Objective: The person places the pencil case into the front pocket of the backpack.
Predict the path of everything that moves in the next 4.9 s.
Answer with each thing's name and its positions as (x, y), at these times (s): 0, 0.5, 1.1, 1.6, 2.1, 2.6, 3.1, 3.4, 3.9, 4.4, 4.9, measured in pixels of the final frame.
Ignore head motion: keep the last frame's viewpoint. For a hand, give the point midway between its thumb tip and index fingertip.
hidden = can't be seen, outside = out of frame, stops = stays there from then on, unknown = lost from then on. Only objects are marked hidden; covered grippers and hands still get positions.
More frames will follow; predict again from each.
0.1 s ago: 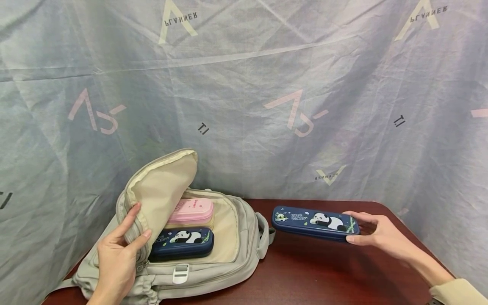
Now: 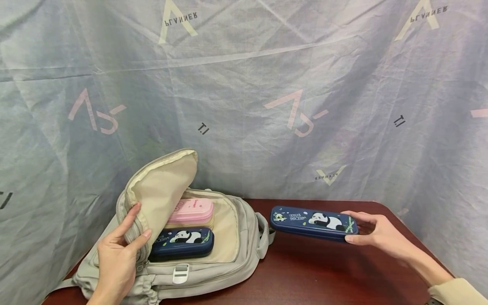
navy panda pencil case: (314, 224) (299, 224) (272, 226) (254, 226) (241, 227) (227, 227) (212, 229) (205, 228) (194, 230) (188, 231) (186, 231)
right hand: (345, 224) (330, 224) (303, 225) (284, 225) (272, 225) (258, 225) (244, 225) (235, 226) (221, 228) (213, 229) (209, 229)

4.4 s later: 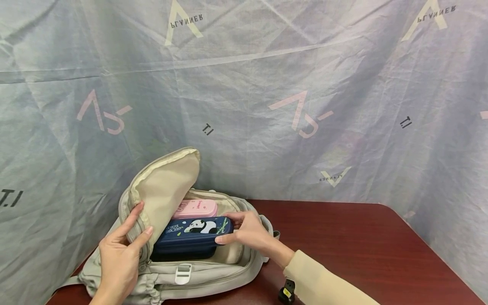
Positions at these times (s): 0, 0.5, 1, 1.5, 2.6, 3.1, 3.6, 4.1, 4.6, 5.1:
navy panda pencil case: (192, 231) (190, 231) (189, 231) (187, 232) (182, 231) (181, 232) (180, 231) (180, 232) (188, 233) (188, 233)
left hand: (149, 217) (148, 217) (148, 217) (148, 216) (148, 216) (149, 217) (150, 217) (152, 218) (161, 220) (185, 236)
right hand: (216, 230) (213, 229) (211, 230) (208, 229) (199, 230) (195, 232) (194, 233) (197, 233) (212, 229) (254, 229)

